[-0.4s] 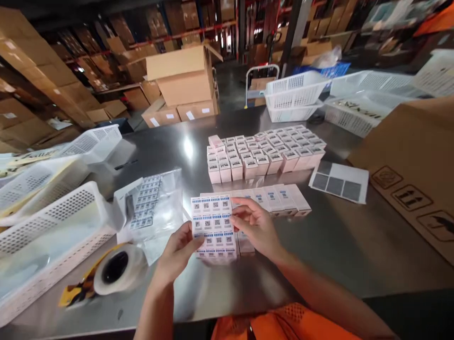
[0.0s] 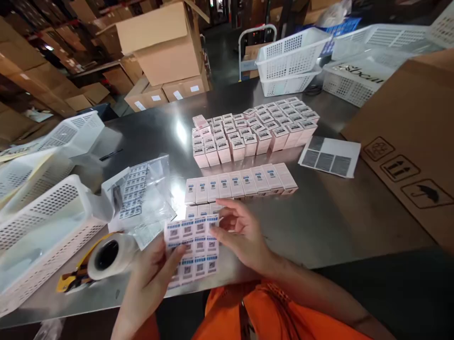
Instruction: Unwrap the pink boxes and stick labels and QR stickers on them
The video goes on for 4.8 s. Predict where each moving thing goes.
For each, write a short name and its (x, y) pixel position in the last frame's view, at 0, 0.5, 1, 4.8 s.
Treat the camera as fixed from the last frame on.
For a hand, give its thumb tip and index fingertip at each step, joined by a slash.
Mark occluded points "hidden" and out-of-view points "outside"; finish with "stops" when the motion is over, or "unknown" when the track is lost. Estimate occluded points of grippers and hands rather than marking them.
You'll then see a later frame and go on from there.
QR sticker sheet: (192, 249) (191, 295) (214, 272) (149, 210)
row of four pink boxes: (206, 211) (206, 211) (206, 211) (210, 222)
left hand: (184, 249)/(184, 235) (185, 285)/(185, 286) (211, 262)/(207, 268) unknown
right hand: (211, 233)/(212, 211) (210, 273)/(216, 263) (233, 243)/(236, 253) (233, 225)/(242, 204)

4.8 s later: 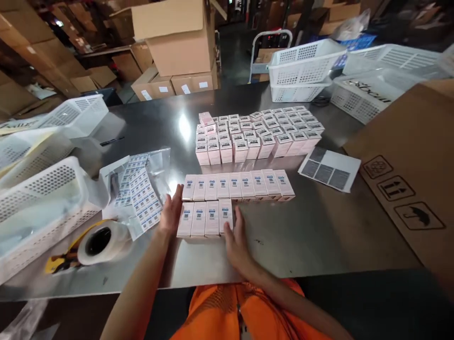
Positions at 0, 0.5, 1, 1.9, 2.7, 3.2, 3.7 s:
long row of pink boxes: (237, 186) (237, 186) (237, 186) (229, 186) (220, 188) (229, 188) (238, 185)
small pink box: (285, 184) (285, 184) (285, 184) hidden (300, 188) (288, 184) (300, 186)
right hand: (227, 224)/(238, 206) (220, 231)/(237, 206) (299, 215)/(312, 202) unknown

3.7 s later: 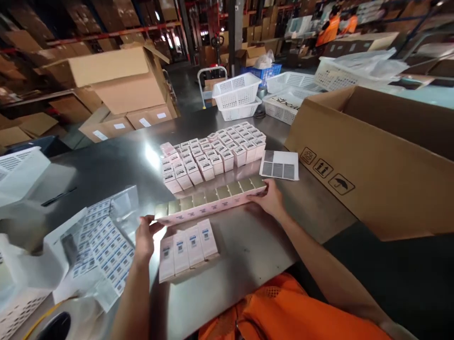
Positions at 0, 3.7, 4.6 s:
row of four pink boxes: (187, 250) (189, 249) (206, 249)
long row of pink boxes: (211, 201) (187, 211) (187, 211)
left hand: (143, 211)/(156, 218) (182, 247)/(177, 238) (161, 293)/(177, 268)
right hand: (246, 194)/(257, 181) (254, 245)/(249, 231) (214, 275)/(210, 235)

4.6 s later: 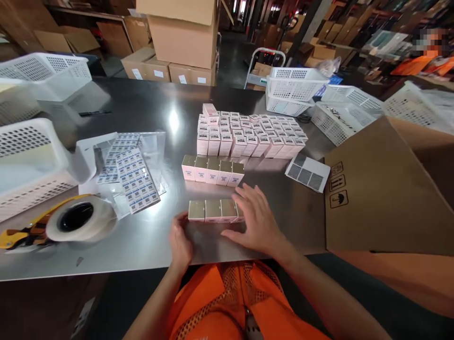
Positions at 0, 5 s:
row of four pink boxes: (214, 211) (204, 250)
left hand: (171, 224)/(185, 214) outside
right hand: (225, 229)/(236, 197) (184, 231)/(186, 227)

